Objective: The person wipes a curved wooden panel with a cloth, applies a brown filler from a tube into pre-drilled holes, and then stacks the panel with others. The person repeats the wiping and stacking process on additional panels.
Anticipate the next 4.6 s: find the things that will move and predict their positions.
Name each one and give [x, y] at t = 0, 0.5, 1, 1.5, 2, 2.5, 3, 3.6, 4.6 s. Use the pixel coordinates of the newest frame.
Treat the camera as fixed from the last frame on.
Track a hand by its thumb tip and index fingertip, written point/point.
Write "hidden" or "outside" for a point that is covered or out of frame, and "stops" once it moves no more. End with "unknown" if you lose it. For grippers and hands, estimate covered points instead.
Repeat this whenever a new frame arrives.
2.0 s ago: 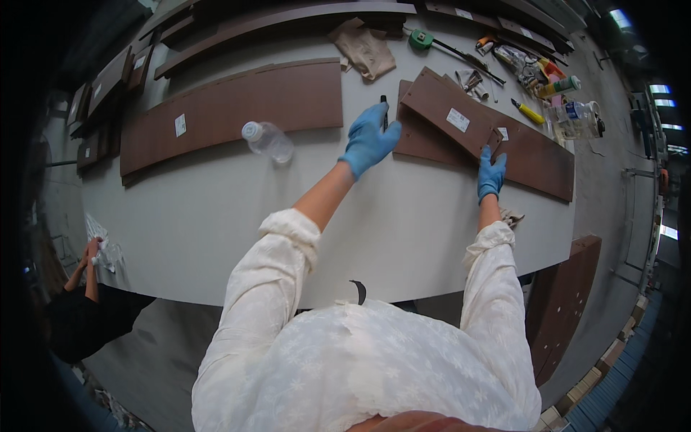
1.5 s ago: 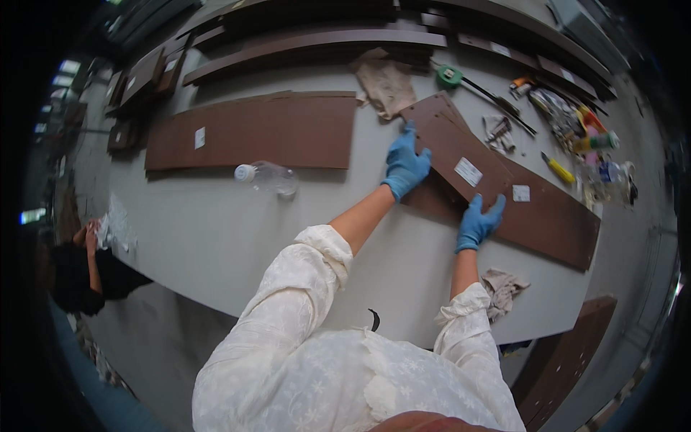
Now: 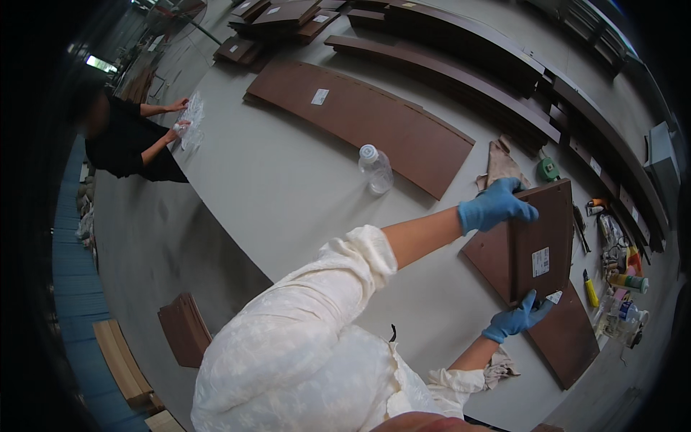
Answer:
bunch of short brown panels: [542, 243] [307, 195] [248, 129] [270, 24] [284, 16] [288, 10] [281, 11] stops
clear plastic bottle: [376, 170] [376, 170] [376, 170] [376, 170] [376, 170] [376, 170] [376, 170] [391, 181] [448, 109]
left hand: [536, 214]/[531, 196] [261, 171]/[273, 141] [233, 125]/[244, 120] [263, 24]/[272, 22] [275, 11]/[283, 24] [282, 13]/[279, 20] [357, 106]/[362, 81] [366, 108]/[368, 79] [305, 117]/[311, 122]
right hand: [534, 292]/[549, 288] [436, 299]/[455, 280] [285, 139]/[293, 135] [288, 163]/[302, 145] [287, 163]/[301, 149] [286, 162]/[299, 148] [293, 165]/[303, 156] [377, 171]/[407, 176] [456, 152]/[488, 165]

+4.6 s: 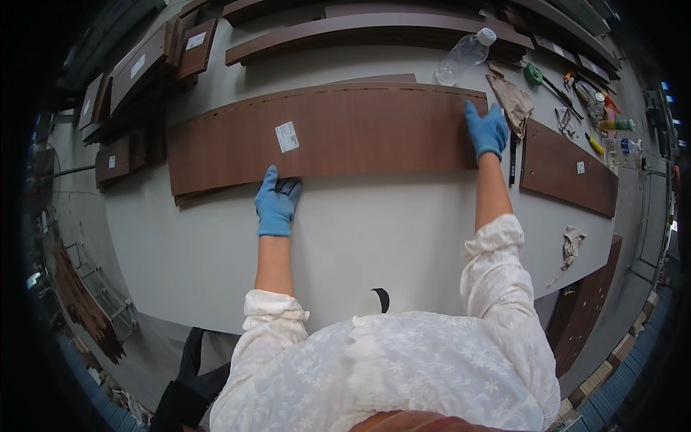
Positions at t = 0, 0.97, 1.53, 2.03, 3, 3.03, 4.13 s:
long grooved brown panel: [329, 132] [384, 305] [482, 338] [532, 300] [578, 349] [578, 351] [562, 379]
left hand: [273, 167]/[278, 166] [285, 278]/[308, 268] [388, 301]/[408, 306] [530, 305]/[541, 298] [592, 341]/[591, 337] [592, 342]/[591, 339] [579, 365]/[576, 363]
right hand: [465, 103]/[495, 99] [567, 267]/[549, 264] [586, 292]/[575, 293] [545, 341]/[541, 323] [539, 394]/[533, 391] [540, 394]/[533, 392] outside

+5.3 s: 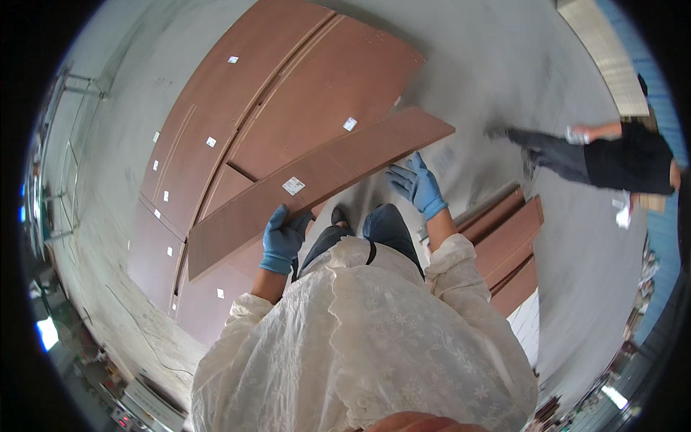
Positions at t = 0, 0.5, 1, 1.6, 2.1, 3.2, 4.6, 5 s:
long grooved brown panel: [315, 175] [321, 107] [311, 76] [313, 79] stops
left hand: [282, 212]/[291, 206] [307, 138]/[308, 135] [304, 98]/[304, 96] [309, 99]/[309, 97] [312, 102]/[314, 100] [313, 98]/[286, 106] [314, 99]/[288, 107] [316, 97]/[295, 102]
right hand: [419, 154]/[405, 163] [373, 71]/[373, 75] [346, 48]/[346, 49] [344, 52]/[344, 52] [345, 56]/[344, 58] [346, 55]/[346, 43] stops

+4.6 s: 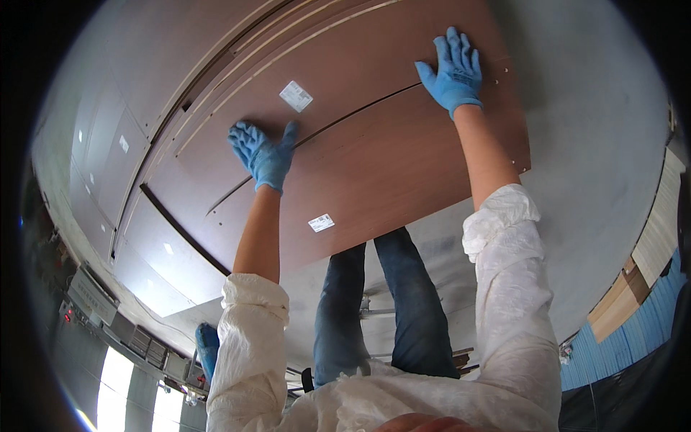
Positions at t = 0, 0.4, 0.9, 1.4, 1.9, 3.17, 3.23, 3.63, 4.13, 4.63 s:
long grooved brown panel: [324, 81] [324, 81] [323, 84] [325, 84] [324, 83] [341, 64] [344, 63] [339, 68] [332, 71] [331, 71]
left hand: [293, 126]/[240, 123] [299, 125]/[253, 121] [300, 126]/[243, 125] [300, 129]/[243, 125] [300, 129]/[245, 127] [382, 210]/[347, 185] [385, 210]/[350, 185] [418, 158]/[401, 119] [468, 89]/[449, 46] [474, 92]/[454, 46]
right hand: [421, 61]/[438, 37] [426, 59]/[442, 33] [427, 59]/[443, 33] [428, 60]/[444, 33] [426, 59]/[442, 32] [497, 58]/[499, 57] [500, 57]/[500, 57] [496, 61]/[490, 63] [494, 62]/[489, 55] [495, 65]/[489, 58]

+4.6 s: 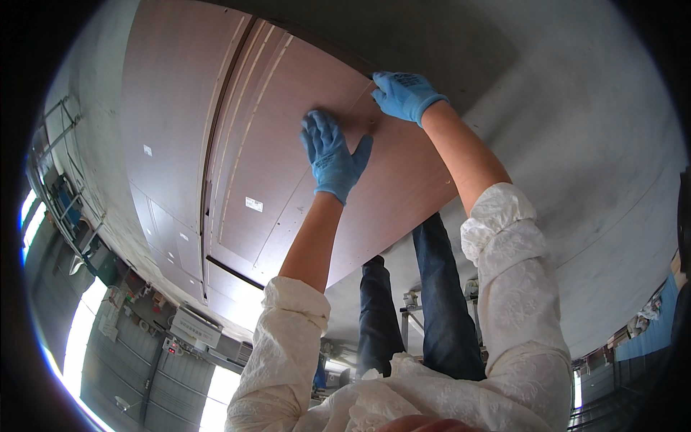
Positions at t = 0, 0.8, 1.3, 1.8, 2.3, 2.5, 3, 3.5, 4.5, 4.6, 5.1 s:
left hand: [366, 138]/[321, 111] [366, 136]/[321, 111] [335, 151]/[300, 136] [356, 342]/[353, 327] [324, 381]/[325, 370] [327, 383]/[330, 375] [363, 377]/[371, 371] [341, 384]/[346, 379] [368, 381]/[372, 377] [366, 386]/[370, 382] [351, 396]/[355, 394]
right hand: [378, 91]/[379, 78] [378, 90]/[382, 82] [438, 127]/[445, 108] [475, 273]/[485, 255] [363, 334]/[370, 317] [329, 337]/[332, 322] [287, 335]/[287, 324] [287, 359]/[286, 351] [305, 379]/[302, 374] stops

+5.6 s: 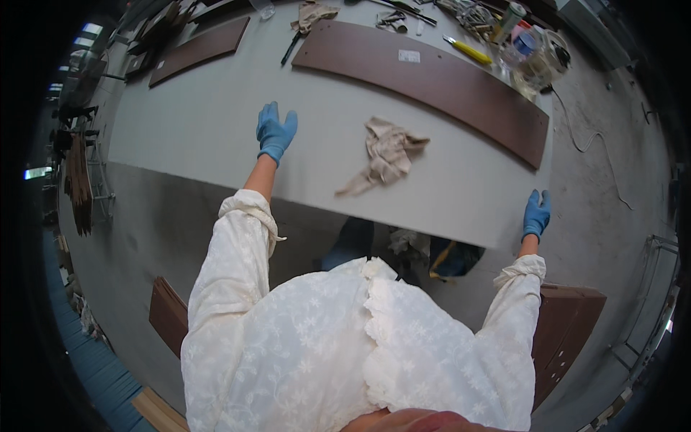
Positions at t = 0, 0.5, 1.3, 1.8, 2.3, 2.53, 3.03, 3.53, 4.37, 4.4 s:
long brown panel with corner holes: [426, 76] [420, 73] [421, 93] [417, 100] [420, 155] [408, 188] [396, 202] [398, 207] [393, 195] [393, 195]
beige wiping cloth: [389, 153] [389, 153] [389, 153] [389, 153] [418, 222] [503, 205] [387, 164] [396, 163] [531, 192] [530, 191]
left hand: [294, 114]/[275, 105] [319, 58]/[298, 56] [302, 71]/[295, 81] [293, 68]/[295, 77] [284, 167]/[291, 171] [281, 217]/[288, 218] [271, 226]/[277, 225] [268, 227]/[272, 225] [261, 225]/[266, 223] [261, 225]/[266, 223]
right hand: [535, 191]/[544, 192] [535, 153]/[543, 164] [538, 156]/[548, 167] [411, 160]/[423, 139] [431, 229]/[436, 214] [499, 223]/[510, 212] [396, 182]/[398, 163] [411, 171]/[412, 153] [523, 193]/[528, 185] [528, 192]/[534, 186]

